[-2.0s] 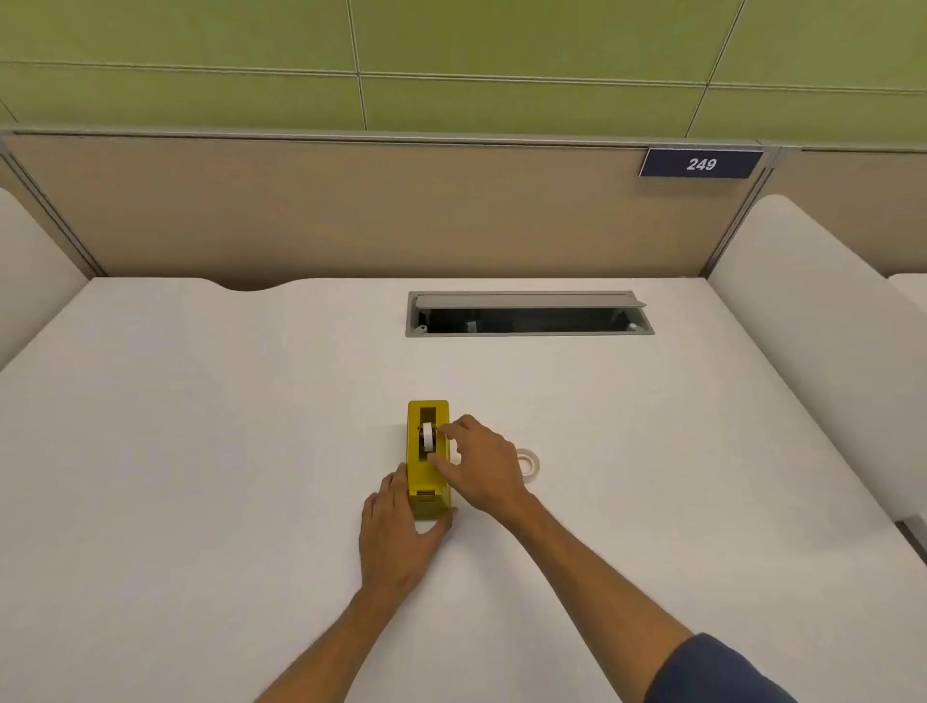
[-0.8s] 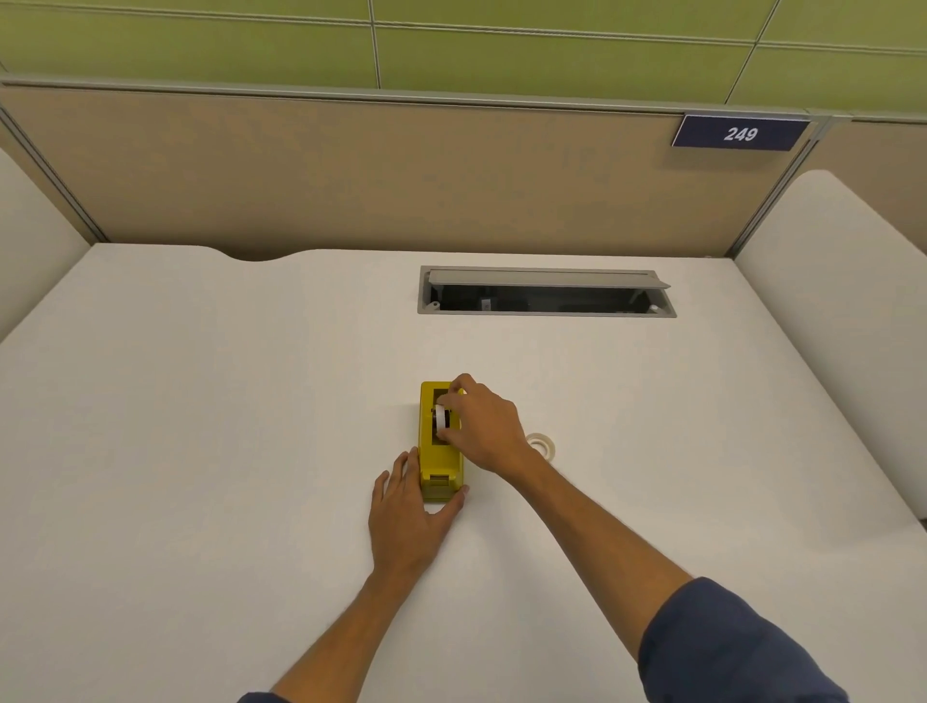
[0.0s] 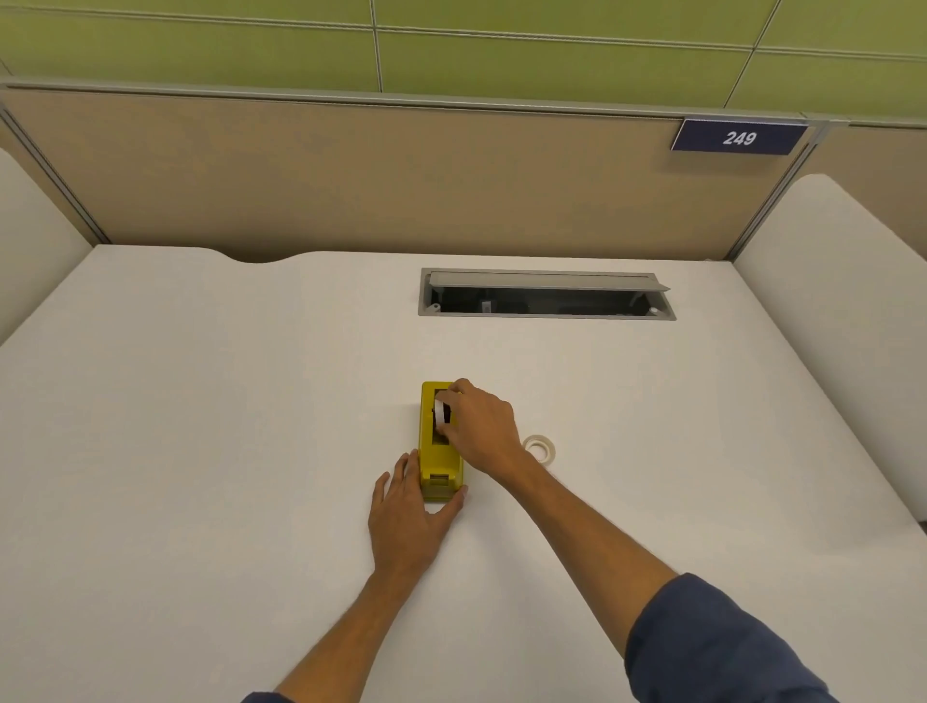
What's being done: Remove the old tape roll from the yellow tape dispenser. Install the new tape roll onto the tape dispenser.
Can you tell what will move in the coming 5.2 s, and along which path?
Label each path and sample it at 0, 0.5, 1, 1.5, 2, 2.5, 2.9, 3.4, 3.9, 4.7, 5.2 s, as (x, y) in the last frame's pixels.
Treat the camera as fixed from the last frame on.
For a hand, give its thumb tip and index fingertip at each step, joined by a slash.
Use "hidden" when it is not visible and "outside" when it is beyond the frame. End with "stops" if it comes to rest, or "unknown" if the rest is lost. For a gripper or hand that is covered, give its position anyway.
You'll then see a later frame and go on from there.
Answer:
white tape roll core: (439, 413) (440, 410) (447, 417) (460, 464) (478, 480) (504, 473) stops
black dispenser spindle: (442, 415) (443, 411) (444, 416) (452, 464) (463, 479) (447, 468) (448, 471) (449, 475) (456, 474) (448, 469) (439, 459)
left hand: (464, 488)/(413, 452) (465, 489)/(413, 453) (452, 500)/(417, 454) (443, 473)/(444, 447) (451, 480)/(458, 457) (436, 474)/(441, 451) (438, 477)/(445, 455) (443, 483)/(445, 455) (448, 484)/(448, 447) (439, 477)/(444, 451) (427, 464)/(433, 443)
right hand: (439, 423)/(439, 401) (440, 421)/(440, 397) (442, 429)/(445, 396) (450, 484)/(454, 444) (467, 500)/(474, 456) (494, 485)/(500, 452) (497, 483)/(506, 460) (481, 446)/(476, 452) (470, 468)/(463, 459) (537, 469)/(529, 427) (526, 455)/(530, 427)

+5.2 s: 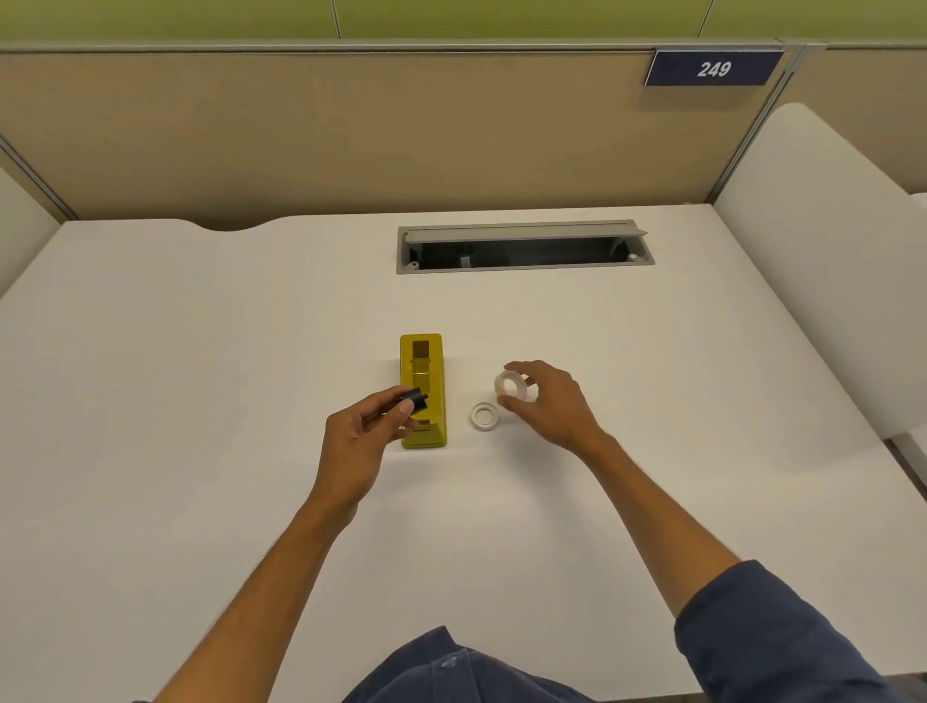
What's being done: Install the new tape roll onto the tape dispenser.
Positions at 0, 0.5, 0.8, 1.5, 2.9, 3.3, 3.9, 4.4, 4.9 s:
black dispenser spindle: (414, 400) (433, 398) (444, 400) (441, 403) (435, 387) (430, 377) (425, 351) (421, 356) (420, 358)
clear tape roll: (510, 386) (484, 384) (461, 402) (445, 406) (440, 388) (436, 376) (424, 347) (420, 353) (419, 354)
left hand: (402, 405)/(408, 386) (423, 405)/(428, 381) (438, 412)/(438, 382) (435, 412)/(437, 383) (442, 412)/(435, 363) (440, 403)/(423, 349) (373, 436)/(361, 404) stops
right hand: (503, 397)/(507, 371) (481, 400)/(486, 361) (461, 417)/(464, 382) (444, 421)/(447, 378) (432, 382)/(446, 386) (428, 368)/(439, 377) (416, 344)/(431, 360) (414, 350)/(430, 369) (408, 355)/(432, 360)

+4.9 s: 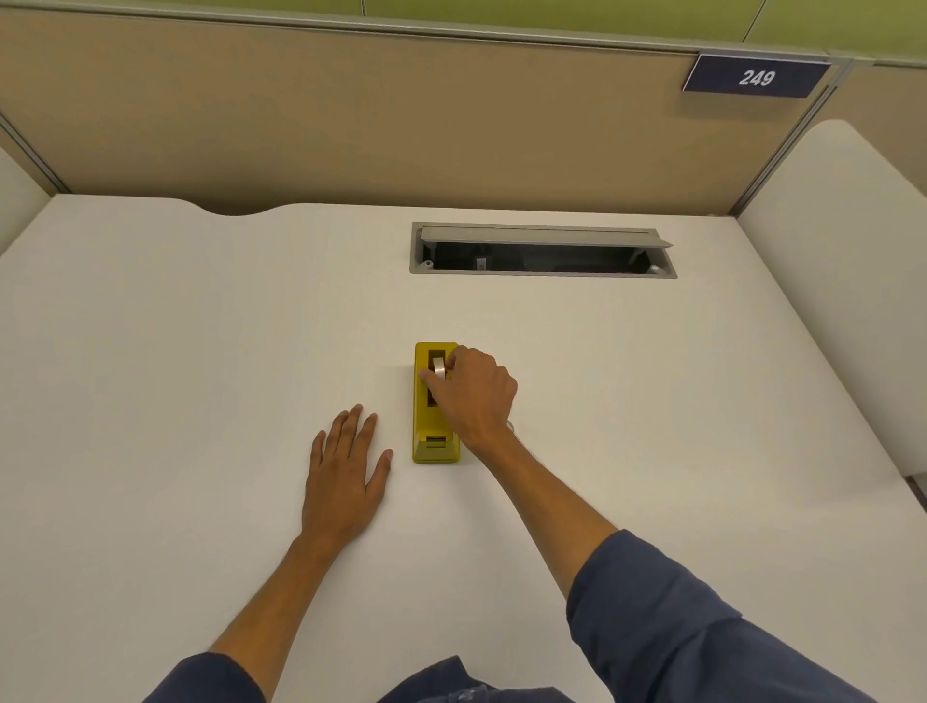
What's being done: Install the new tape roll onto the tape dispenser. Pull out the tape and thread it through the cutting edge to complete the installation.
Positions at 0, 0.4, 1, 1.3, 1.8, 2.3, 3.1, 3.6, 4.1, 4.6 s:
left hand: (384, 452)/(369, 414) (383, 451)/(370, 415) (389, 455)/(370, 414) (435, 474)/(398, 411) (439, 462)/(409, 410) (439, 463)/(411, 412) (416, 409)/(407, 374) (434, 391)/(426, 358) (441, 394)/(437, 360) (443, 388)/(440, 361)
right hand: (425, 366)/(450, 372) (434, 380)/(441, 363) (432, 397)/(440, 365) (432, 397)/(440, 365) (431, 399)/(438, 368) (429, 402)/(438, 369) (433, 388)/(440, 370) (436, 385)/(439, 377) (440, 383)/(441, 372) (444, 376)/(436, 363)

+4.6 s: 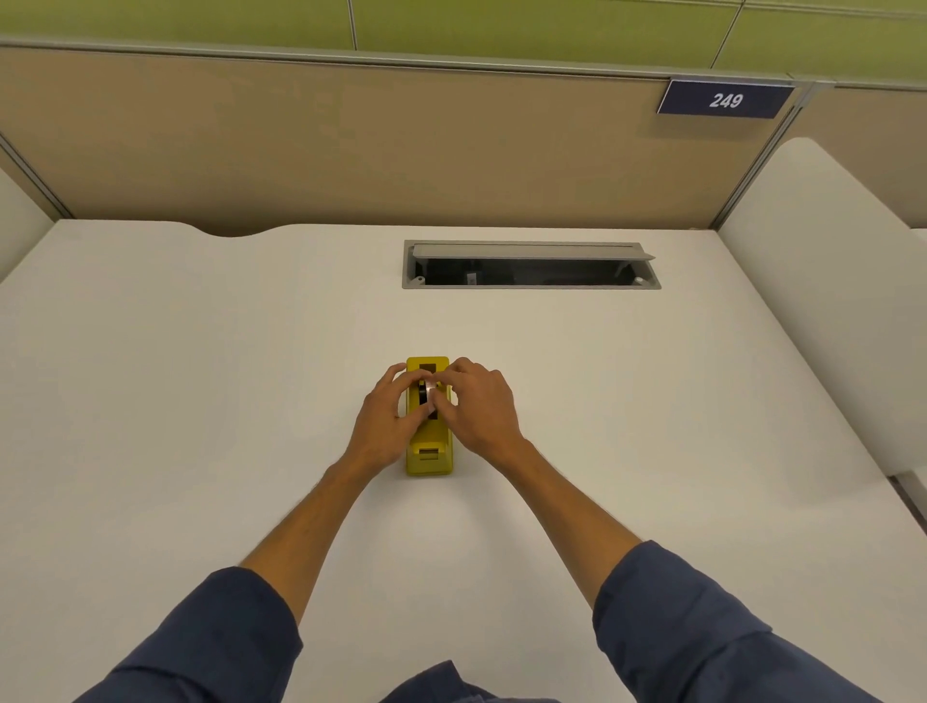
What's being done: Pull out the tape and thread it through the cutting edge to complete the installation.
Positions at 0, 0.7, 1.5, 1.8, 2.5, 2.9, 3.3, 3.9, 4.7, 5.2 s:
left hand: (433, 397)/(431, 371) (436, 397)/(430, 372) (433, 403)/(428, 373) (424, 395)/(428, 373) (435, 398)/(428, 372) (435, 400)/(427, 371) (410, 424)/(410, 378) (411, 426)/(410, 385) (430, 431)/(431, 438) (431, 411)/(430, 415)
right hand: (434, 385)/(427, 373) (435, 376)/(430, 380) (433, 410)/(434, 408) (434, 412)/(436, 410) (434, 420)/(436, 417) (435, 422)/(436, 418) (437, 422)/(438, 420) (430, 441)/(431, 440) (432, 452)/(430, 446) (431, 452)/(431, 446)

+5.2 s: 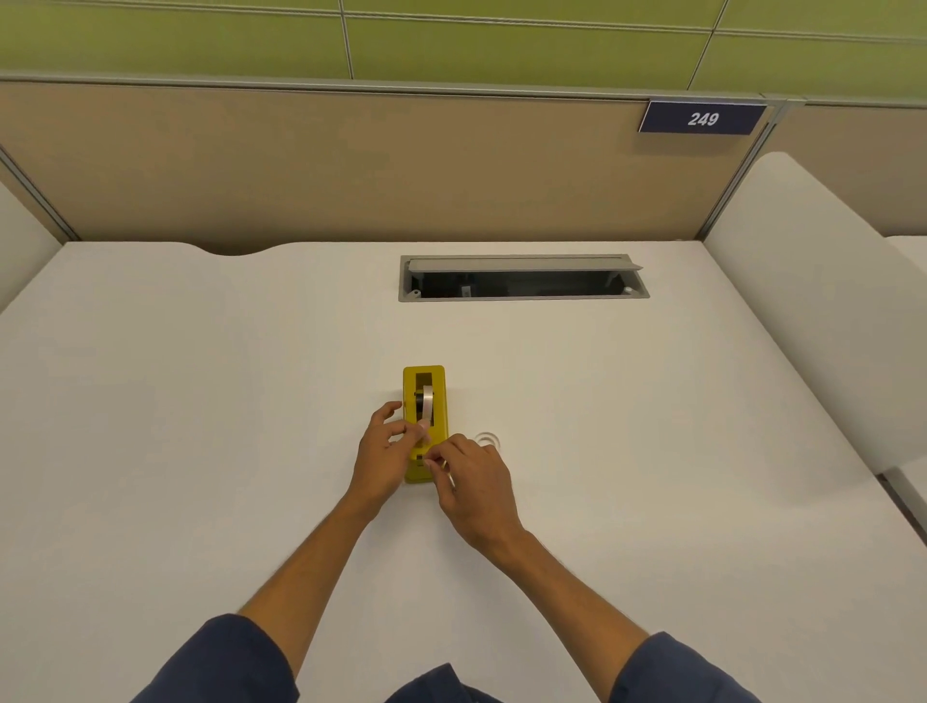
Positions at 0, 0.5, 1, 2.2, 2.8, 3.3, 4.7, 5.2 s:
left hand: (427, 417)/(426, 421) (431, 418)/(427, 420) (408, 438)/(410, 435) (425, 415)/(424, 383) (432, 414)/(428, 379) (433, 413)/(431, 386) (432, 406)/(418, 367) (434, 411)/(418, 363)
right hand: (428, 456)/(427, 451) (425, 458)/(426, 450) (428, 459)/(429, 455) (430, 430)/(430, 427) (437, 401)/(434, 401) (435, 370)/(435, 370) (433, 364)/(434, 368) (429, 372)/(434, 377)

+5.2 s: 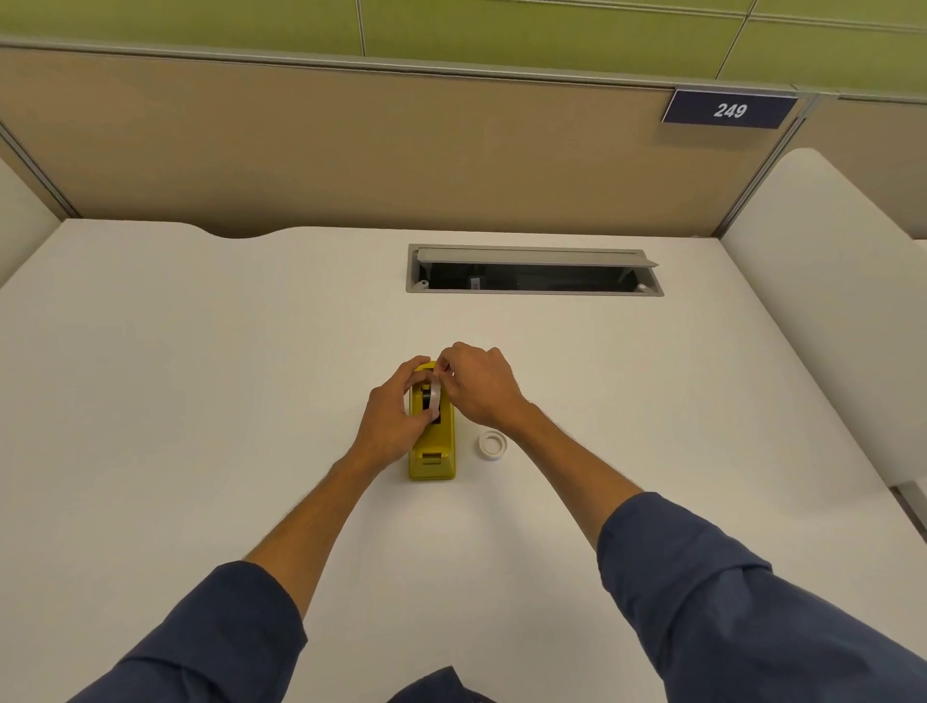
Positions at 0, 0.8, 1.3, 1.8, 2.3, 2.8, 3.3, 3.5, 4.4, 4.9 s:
left hand: (441, 409)/(426, 358) (436, 397)/(430, 361) (438, 402)/(431, 365) (440, 400)/(440, 375) (439, 401)/(435, 375) (438, 402)/(435, 377) (440, 400)/(436, 376) (440, 400)/(435, 375) (437, 408)/(432, 365) (419, 422)/(410, 375)
right hand: (437, 368)/(441, 373) (438, 372)/(441, 379) (436, 374)/(440, 381) (438, 378)/(439, 385) (437, 379)/(434, 381) (437, 391)/(431, 384) (438, 391)/(431, 378) (437, 391)/(430, 377) (431, 409)/(432, 374) (428, 406)/(431, 375)

